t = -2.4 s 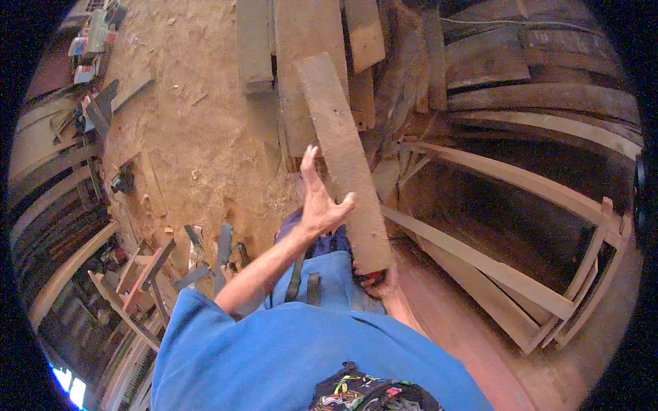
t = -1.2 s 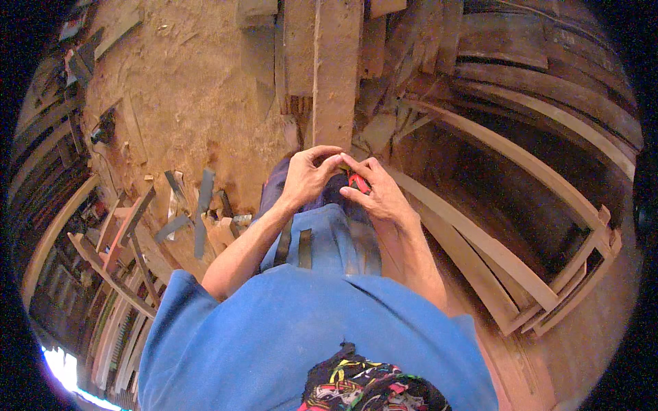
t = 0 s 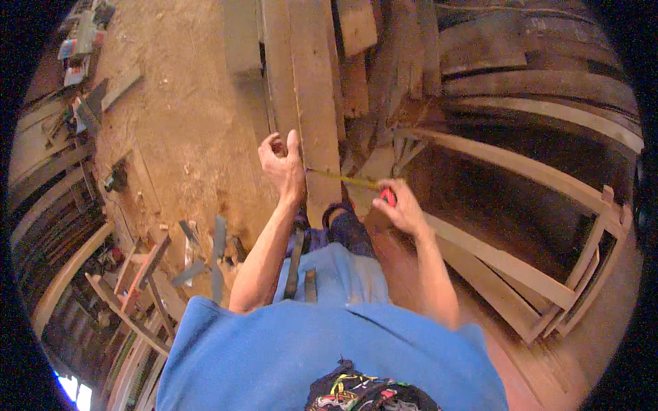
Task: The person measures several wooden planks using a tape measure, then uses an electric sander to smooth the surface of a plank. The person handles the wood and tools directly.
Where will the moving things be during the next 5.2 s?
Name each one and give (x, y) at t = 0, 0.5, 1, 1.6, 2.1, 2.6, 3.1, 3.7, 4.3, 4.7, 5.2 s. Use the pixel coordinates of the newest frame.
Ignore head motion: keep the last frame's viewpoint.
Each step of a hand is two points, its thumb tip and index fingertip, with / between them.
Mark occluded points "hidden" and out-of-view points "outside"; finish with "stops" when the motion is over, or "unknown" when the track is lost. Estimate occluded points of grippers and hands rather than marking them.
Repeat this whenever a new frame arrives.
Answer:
thick dark brown wooden plank: (318, 103) (314, 104) (313, 199) (299, 251) (297, 273) (291, 269) (295, 268) (285, 269) (277, 166) (284, 87) (284, 85)
red and black tape measure: (388, 196) (385, 246) (390, 229) (378, 238) (364, 262) (365, 263) (361, 255) (384, 239) (390, 233) (393, 248) hidden
left hand: (296, 131)/(277, 133) (323, 82)/(278, 66) (307, 223)/(276, 192) (282, 261)/(266, 229) (286, 277)/(276, 258) (282, 278)/(278, 257) (278, 277)/(275, 253) (269, 272)/(250, 242) (254, 216)/(224, 165) (258, 70)/(239, 53) (267, 57)/(223, 34)
right hand: (376, 203)/(382, 185) (380, 239)/(383, 236) (388, 220)/(388, 218) (374, 226)/(377, 220) (353, 286)/(354, 239) (355, 288)/(356, 245) (357, 272)/(351, 242) (378, 236)/(390, 213) (394, 227)/(392, 219) (393, 236)/(389, 233) (374, 197)/(373, 193)

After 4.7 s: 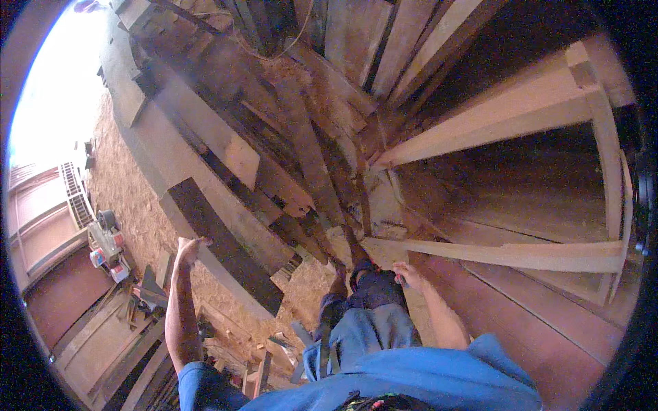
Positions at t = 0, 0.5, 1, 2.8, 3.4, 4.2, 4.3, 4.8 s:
thick dark brown wooden plank: (221, 247) (222, 249) (215, 244) (215, 247) (224, 234) (228, 236) (230, 235) (235, 231)
thick reddish wooden plank: hidden hidden hidden (311, 105) (318, 142) (295, 172) (292, 181) (311, 234)
red and black tape measure: (401, 275) hidden hidden (347, 128) (338, 164) (341, 243) (343, 257) (371, 297)
left hand: (208, 242)/(196, 234) (209, 227)/(180, 231) (208, 221)/(176, 228) (204, 235)/(177, 238) (215, 219)/(188, 226) (217, 213)/(189, 219) (215, 211)/(188, 217) (327, 224)/(305, 217)
right hand: (393, 267)/(392, 265) (365, 244)/(364, 241) (333, 206)/(345, 199) (326, 121)/(337, 131) (335, 133)/(321, 150) (332, 217)/(331, 236) (331, 234)/(333, 248) (347, 309)/(372, 292)

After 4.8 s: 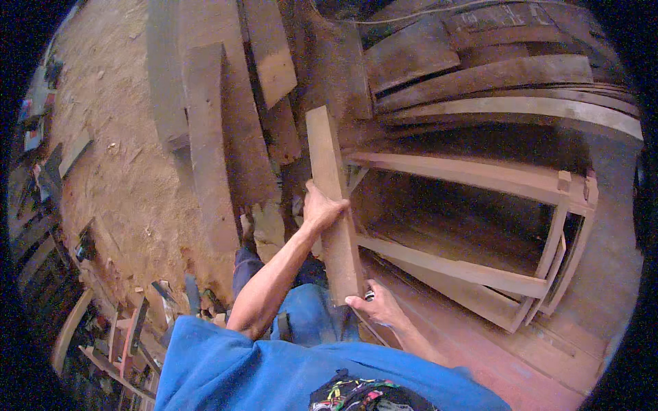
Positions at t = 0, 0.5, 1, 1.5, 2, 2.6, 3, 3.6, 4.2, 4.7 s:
thick reddish wooden plank: (333, 206) (319, 194) (258, 193) (219, 183) (211, 153) (218, 193) stops
red and black tape measure: (368, 295) (353, 300) (323, 316) (269, 274) (298, 292) (277, 304) (331, 282) (349, 239) (347, 236) (344, 243)
left hand: (347, 202)/(313, 181) (298, 192)/(320, 172) (225, 187)/(271, 162) (242, 244)/(208, 216) (246, 240)/(206, 208) (266, 301)/(262, 287) (206, 255)/(208, 249) (212, 232)/(209, 227) (212, 231)/(209, 228) (229, 240)/(198, 227)
right hand: (346, 303)/(359, 289) (329, 316)/(337, 281) (296, 341)/(300, 284) (243, 296)/(256, 250) (287, 271)/(284, 272) (270, 321)/(265, 280) (321, 293)/(322, 266) (341, 247)/(342, 221) (338, 243)/(339, 219) (335, 251)/(339, 226)

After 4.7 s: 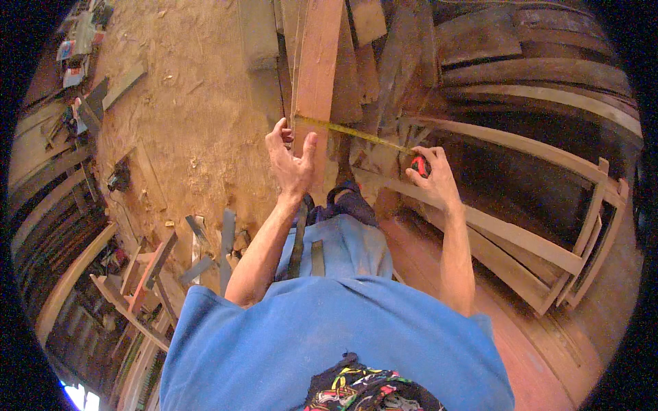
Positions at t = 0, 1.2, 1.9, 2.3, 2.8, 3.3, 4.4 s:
thick reddish wooden plank: (315, 90) (294, 114) (282, 89) (300, 58) (301, 70) (311, 52) (309, 53)
red and black tape measure: (419, 165) (421, 160) (416, 166) (407, 166) (398, 165) (412, 139) (421, 99)
left hand: (318, 135)/(285, 121) (264, 162)/(287, 155) (285, 171)/(260, 128) (313, 151)/(271, 115) (314, 143)/(282, 117) (301, 145)/(262, 114) (303, 144)/(262, 115)
right hand: (411, 171)/(417, 149) (408, 162)/(419, 144) (404, 171)/(415, 153) (396, 169)/(406, 151) (385, 171)/(394, 151) (401, 143)/(409, 126) (412, 106)/(417, 82)

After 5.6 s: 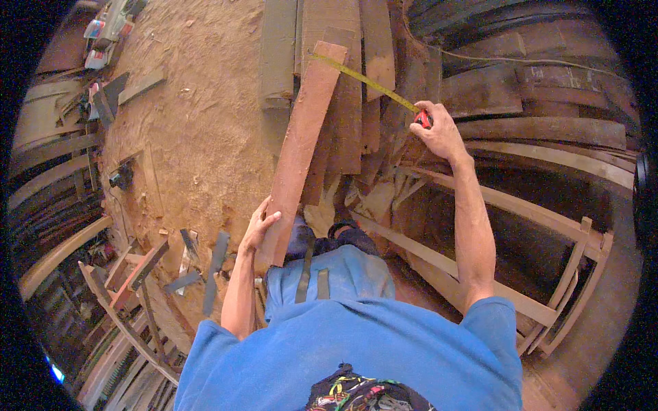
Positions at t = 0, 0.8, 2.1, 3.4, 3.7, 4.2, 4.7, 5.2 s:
thick reddish wooden plank: (300, 149) (301, 147) (320, 136) (316, 141) (314, 147) (311, 146) (313, 133) (262, 158)
red and black tape measure: (423, 120) (430, 97) (408, 188) (413, 201) (407, 211) (400, 225) (391, 244) (397, 247)
left hand: (281, 214)/(274, 196) (279, 211)/(274, 194) (305, 190)/(291, 175) (321, 205)/(289, 171) (318, 225)/(285, 188) (311, 239)/(285, 205) (328, 185)/(287, 157) (256, 201)/(245, 180)
right hand: (415, 126)/(419, 105) (423, 105)/(425, 83) (400, 198)/(402, 173) (406, 210)/(407, 187) (403, 222)/(402, 198) (394, 236)/(393, 214) (380, 246)/(395, 225) (396, 239)/(393, 228)

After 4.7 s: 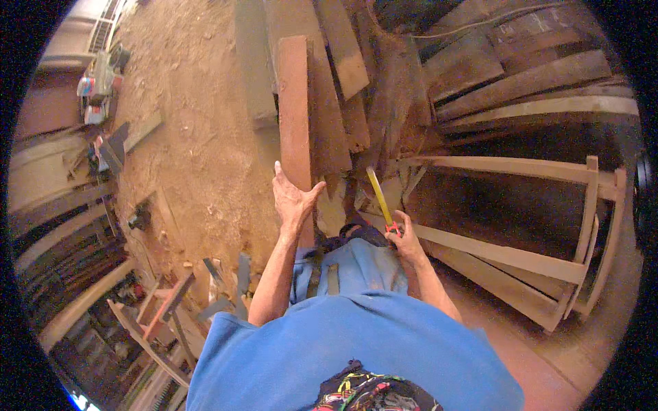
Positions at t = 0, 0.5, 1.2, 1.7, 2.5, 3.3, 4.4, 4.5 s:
thick dark brown wooden plank: (306, 147) (306, 147) (277, 132) (272, 123) (250, 161) (121, 174) hidden hidden
thick reddish wooden plank: (295, 139) (256, 171) (266, 287) (316, 310) (328, 304) (183, 285) (142, 234) (140, 235)
left hand: (319, 183)/(277, 165) (255, 209)/(245, 193) (276, 292)/(272, 296) (319, 307)/(320, 309) (316, 297)/(318, 299) (186, 285)/(186, 287) (140, 239)/(151, 241) (138, 240)/(148, 241)
right hand: (384, 234)/(396, 211) (399, 224)/(396, 215) (306, 152)/(334, 139) (301, 130)/(330, 106) (224, 164)/(239, 142) (133, 153)/(147, 158) (62, 216)/(69, 218) (61, 221)/(68, 223)

